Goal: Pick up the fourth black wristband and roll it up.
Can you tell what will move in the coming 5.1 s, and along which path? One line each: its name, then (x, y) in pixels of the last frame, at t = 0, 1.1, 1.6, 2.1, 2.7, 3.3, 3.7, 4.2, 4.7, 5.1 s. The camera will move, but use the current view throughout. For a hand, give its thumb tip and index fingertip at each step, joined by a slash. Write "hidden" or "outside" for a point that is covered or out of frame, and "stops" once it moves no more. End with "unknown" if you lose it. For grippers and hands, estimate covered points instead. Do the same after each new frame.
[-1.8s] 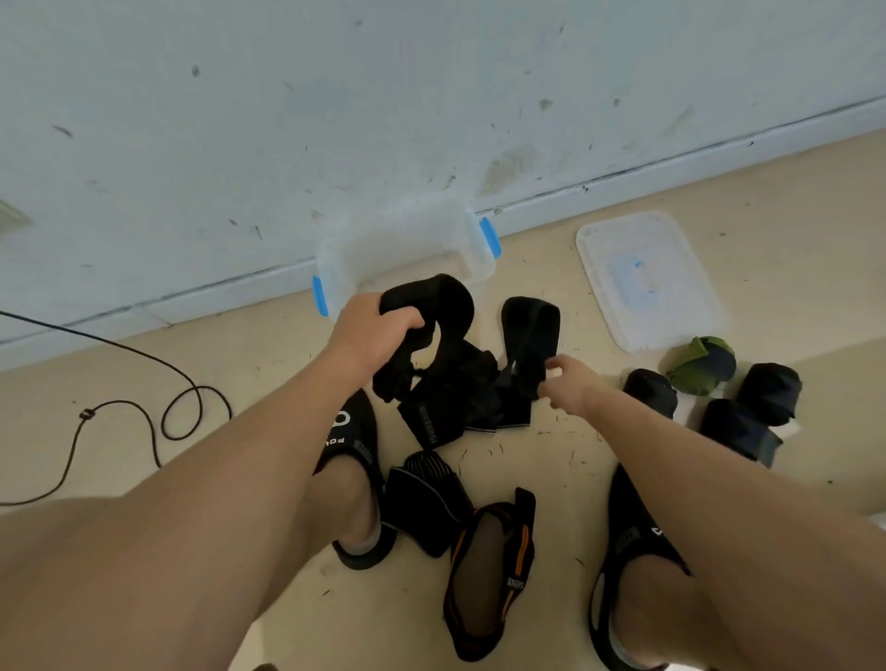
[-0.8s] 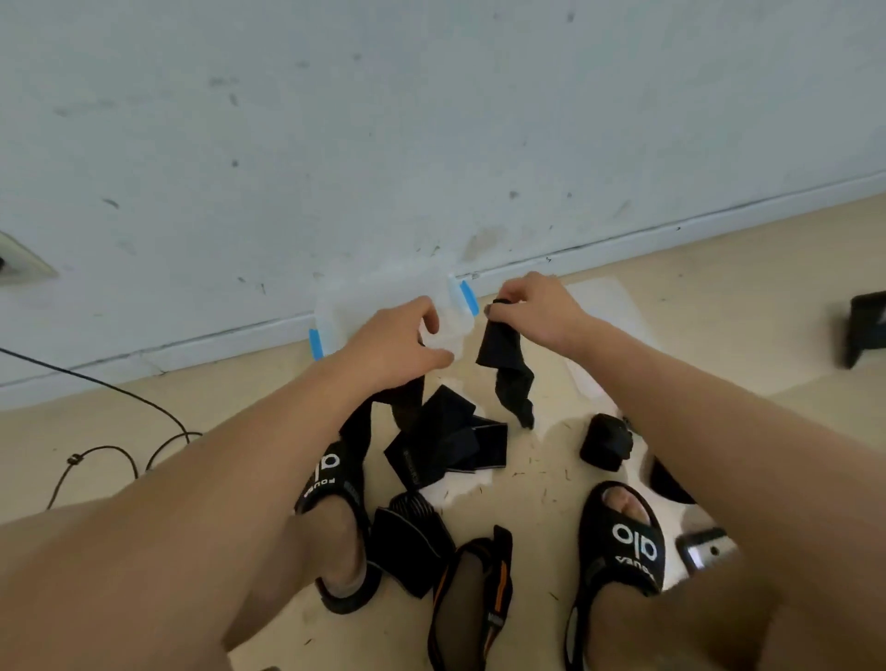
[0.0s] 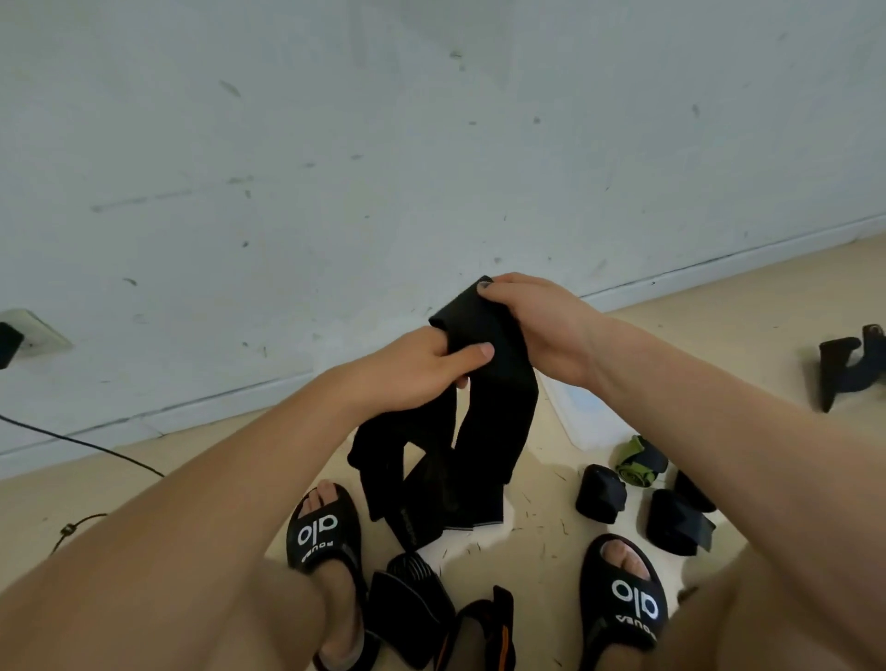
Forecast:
black wrist wrap with yellow logo: (401, 432) (401, 410) (391, 395) (400, 395) (391, 383) (429, 354) (442, 305) (411, 342) (402, 285) (396, 264)
black wrist wrap with yellow logo: (496, 380) (493, 366) (479, 316) (515, 371) (488, 357) (553, 355) (498, 354) (480, 343) (479, 347) (474, 330)
left hand: (490, 341)/(467, 384) (463, 373)/(488, 296) (444, 246)/(430, 320) (469, 266)/(463, 335) (418, 223)/(452, 291) (385, 337)/(382, 325) (392, 278)/(377, 279) (420, 283)/(442, 269) (399, 271)/(401, 217) (395, 259)/(397, 192)
right hand: (481, 292)/(472, 303) (504, 304)/(481, 312) (523, 294)/(518, 337) (499, 264)/(481, 266) (460, 303)/(427, 313) (523, 305)/(508, 317) (506, 263)/(479, 259) (469, 289)/(443, 280) (487, 309)/(460, 280) (490, 298)/(455, 267)

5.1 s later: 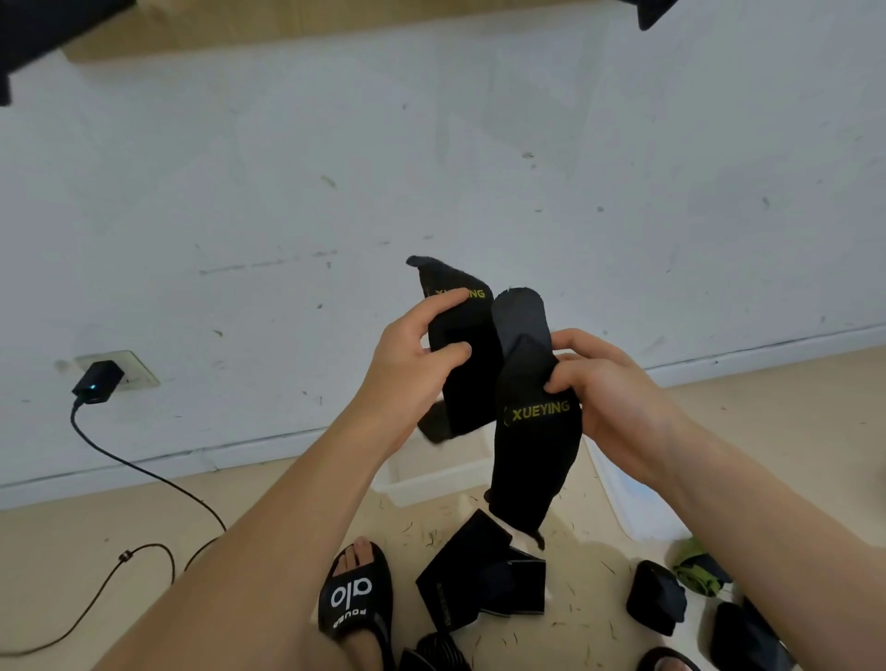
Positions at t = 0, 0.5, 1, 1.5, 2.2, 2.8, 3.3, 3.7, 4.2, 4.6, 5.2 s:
black wrist wrap with yellow logo: (464, 353) (462, 378) (461, 378) (464, 387) (506, 388) (517, 398) (497, 396) (504, 393) (530, 389) (516, 399) (523, 421)
black wrist wrap with yellow logo: (534, 422) (514, 434) (513, 433) (515, 435) (521, 416) (525, 420) (507, 411) (513, 407) (537, 390) (527, 406) (533, 418)
left hand: (463, 348)/(470, 288) (447, 325)/(481, 300) (465, 322)/(480, 297) (465, 324)/(486, 301) (495, 318)/(504, 293) (507, 315)/(517, 300) (477, 304)/(484, 278) (491, 310)/(498, 282) (526, 341)/(522, 351) (491, 320)/(535, 349) (535, 379)/(523, 371)
right hand: (553, 394)/(520, 361) (524, 402)/(490, 380) (525, 404)/(491, 381) (517, 394)/(495, 383) (526, 318)/(516, 353) (534, 318)/(517, 359) (517, 325)/(496, 358) (526, 320)/(500, 345) (572, 296)/(535, 312) (541, 343)/(525, 368) (559, 346)/(538, 355)

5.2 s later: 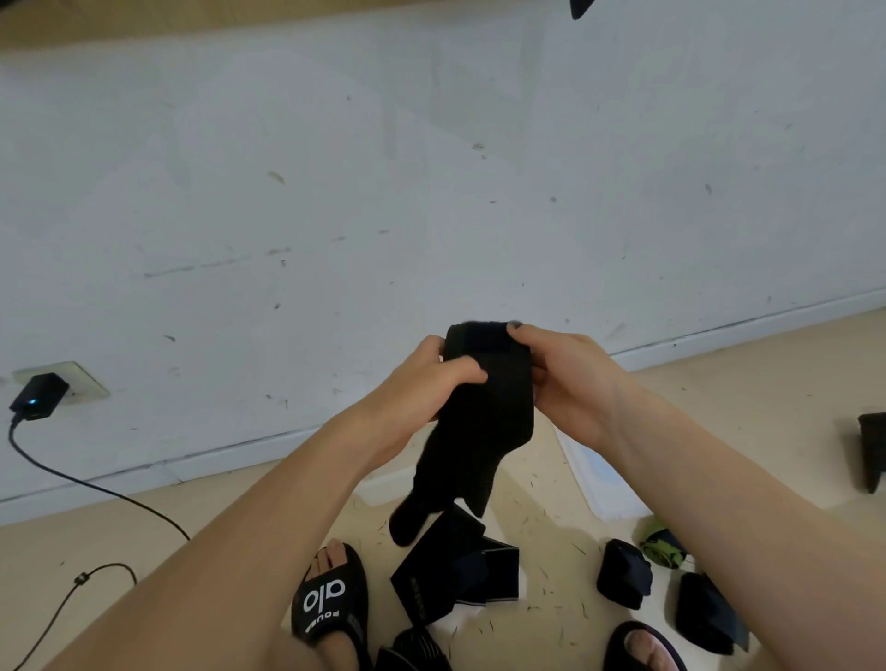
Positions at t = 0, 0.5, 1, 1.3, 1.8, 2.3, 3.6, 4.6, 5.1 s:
black wrist wrap with yellow logo: (478, 408) (480, 392) (485, 405) (485, 396) (474, 386) (466, 393) (487, 392) (473, 395) (486, 388)
black wrist wrap with yellow logo: (487, 404) (483, 392) (485, 405) (485, 396) (474, 386) (466, 393) (487, 392) (473, 395) (486, 388)
left hand: (486, 365)/(476, 358) (466, 341)/(458, 336) (475, 349)/(454, 334) (479, 374)/(479, 333) (457, 330)/(454, 341) (441, 314)/(450, 325) (461, 319)/(476, 307) (451, 307)/(466, 306) (464, 319)/(473, 314)
right hand: (510, 331)/(491, 342) (499, 341)/(479, 349) (489, 354)/(478, 353) (494, 350)/(500, 325) (488, 354)/(473, 336) (482, 318)/(471, 331) (494, 314)/(482, 312) (489, 323)/(473, 310) (491, 319)/(482, 304)

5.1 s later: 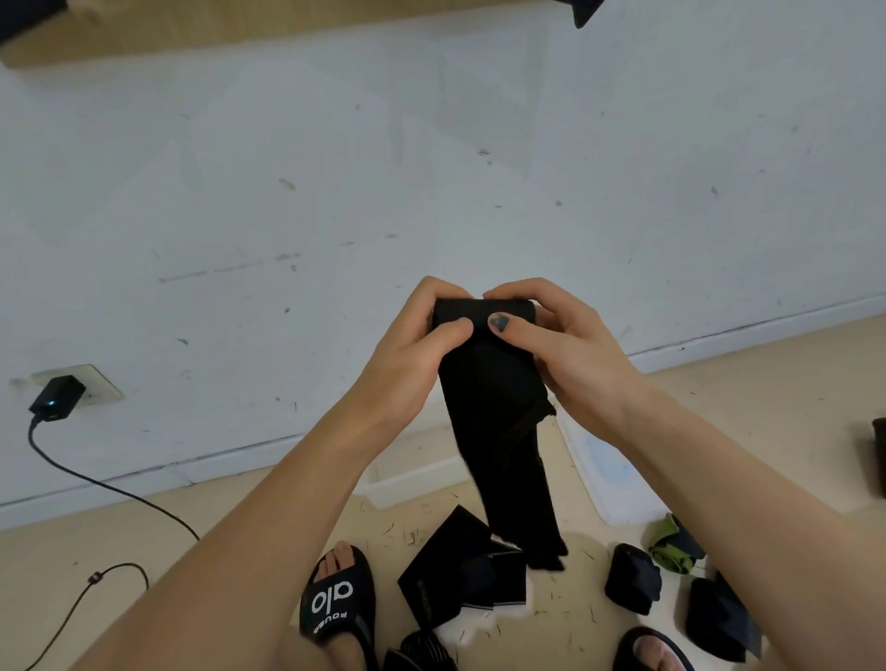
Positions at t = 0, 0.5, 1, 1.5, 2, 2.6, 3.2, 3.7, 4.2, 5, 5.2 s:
black wrist wrap with yellow logo: (491, 387) (480, 383) (479, 383) (477, 380) (485, 375) (482, 384) (469, 373) (476, 377) (484, 383) (486, 375) (477, 382)
black wrist wrap with yellow logo: (491, 387) (480, 383) (479, 383) (477, 380) (485, 375) (482, 384) (469, 373) (476, 377) (484, 383) (486, 375) (477, 382)
left hand: (470, 319)/(479, 315) (463, 319)/(480, 303) (472, 321)/(472, 306) (460, 317)/(466, 308) (458, 322)/(472, 306) (454, 302)/(468, 316) (451, 308)/(460, 304) (461, 322)/(465, 296) (472, 337)/(479, 302) (471, 300)/(486, 313) (462, 314)/(478, 319)
right hand: (496, 320)/(488, 305) (497, 309)/(487, 313) (497, 304)/(484, 323) (492, 314)/(481, 319) (490, 315)/(486, 311) (483, 329)/(476, 314) (565, 247)/(530, 257) (480, 309)/(478, 320) (497, 292)/(481, 311) (490, 299)/(487, 306) (481, 306)/(480, 307)

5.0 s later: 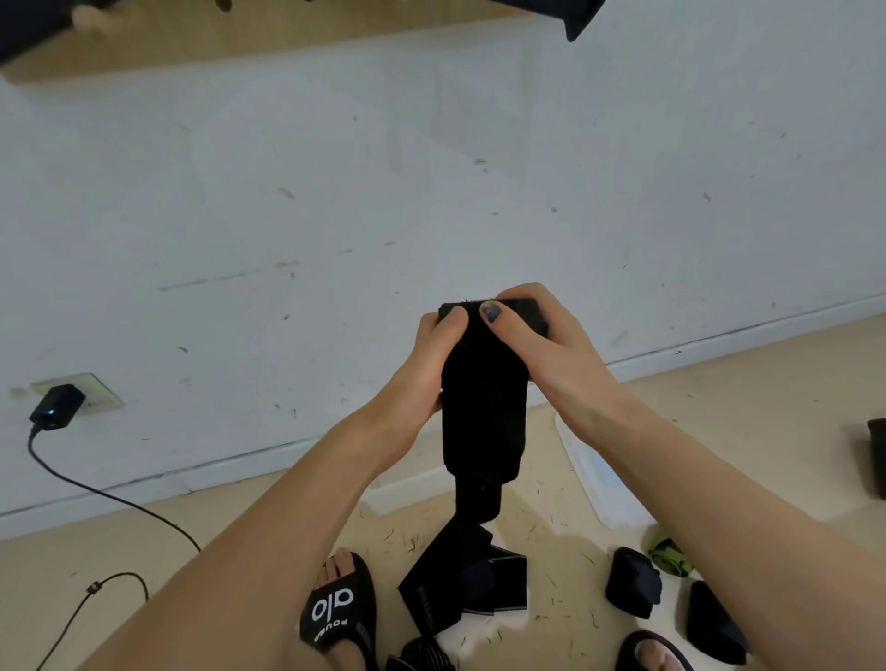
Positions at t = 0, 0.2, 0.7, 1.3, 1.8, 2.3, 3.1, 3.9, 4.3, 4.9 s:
black wrist wrap with yellow logo: (485, 380) (476, 388) (443, 374) (471, 387) (474, 376) (474, 372) (447, 344) (480, 357) (496, 362) (538, 410)
black wrist wrap with yellow logo: (485, 380) (476, 388) (443, 374) (471, 387) (474, 376) (474, 372) (447, 344) (480, 357) (496, 362) (538, 410)
left hand: (469, 307)/(484, 320) (460, 321)/(476, 325) (429, 314)/(438, 296) (458, 330)/(467, 308) (458, 323)/(462, 310) (454, 322)/(456, 309) (434, 318)/(429, 298) (467, 358)/(474, 339) (475, 344)/(493, 354) (541, 358)/(535, 375)
right hand: (487, 306)/(485, 312) (479, 313)/(478, 314) (589, 246)/(552, 262) (476, 306)/(470, 320) (474, 329)/(475, 298) (473, 335)/(474, 300) (461, 383)/(498, 321) (507, 333)/(513, 365) (508, 322)/(498, 335) (545, 353)/(541, 340)

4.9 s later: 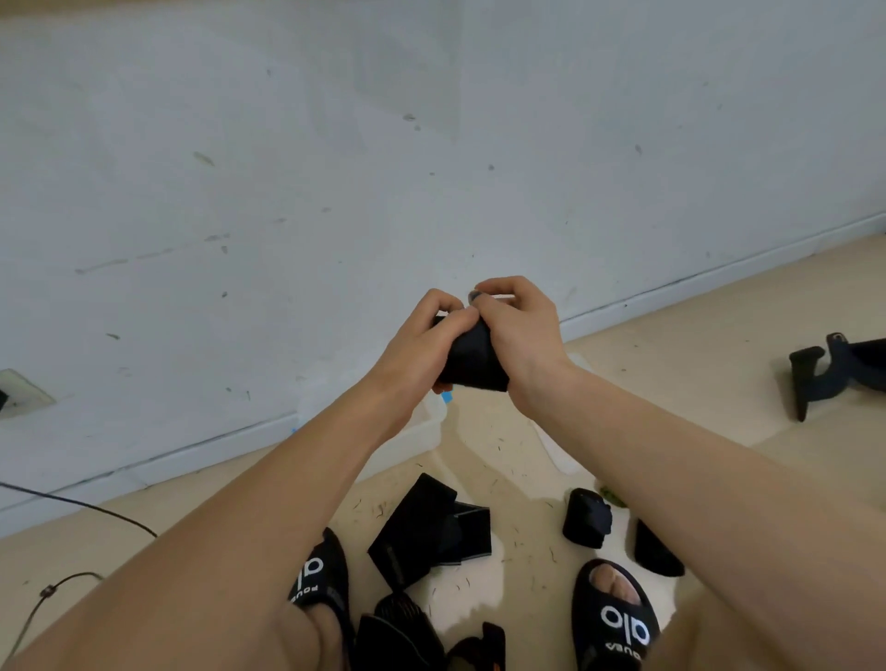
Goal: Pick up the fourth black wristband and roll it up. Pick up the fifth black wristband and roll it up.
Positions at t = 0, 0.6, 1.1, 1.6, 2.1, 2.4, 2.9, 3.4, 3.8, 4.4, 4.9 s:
black wrist wrap with yellow logo: (472, 357) (512, 426) (548, 470) (531, 481) (541, 504) stops
black wrist wrap with yellow logo: (472, 357) (512, 426) (548, 470) (531, 481) (541, 504) stops
black wrist wrap with grey edging: (426, 530) (426, 530) (426, 530) (426, 530) (426, 530) (426, 530) (428, 533) (432, 524) (448, 485) (506, 451) (467, 446)
black wrist wrap with grey stripes: (397, 636) (397, 636) (397, 636) (397, 636) (412, 633) (413, 637) (406, 594) (401, 580) (387, 521) (382, 581) (404, 548)
left hand: (472, 306)/(468, 323) (514, 383)/(512, 393) (463, 467)/(455, 468) (414, 573)/(404, 527) (388, 655)/(390, 602) (382, 651)/(391, 608) (414, 555)/(398, 512) (406, 532)/(389, 537) (388, 503)/(374, 509) (368, 524)/(358, 536) (450, 459)/(431, 453)
right hand: (478, 303)/(473, 290) (513, 392)/(496, 377) (531, 479)/(561, 465) (521, 487)/(550, 481) (516, 500)/(506, 486) (475, 548)/(457, 500) (465, 539)/(462, 540) (464, 504)/(463, 507) (457, 441)/(462, 445) (507, 390)/(523, 394) (470, 408)/(474, 416)

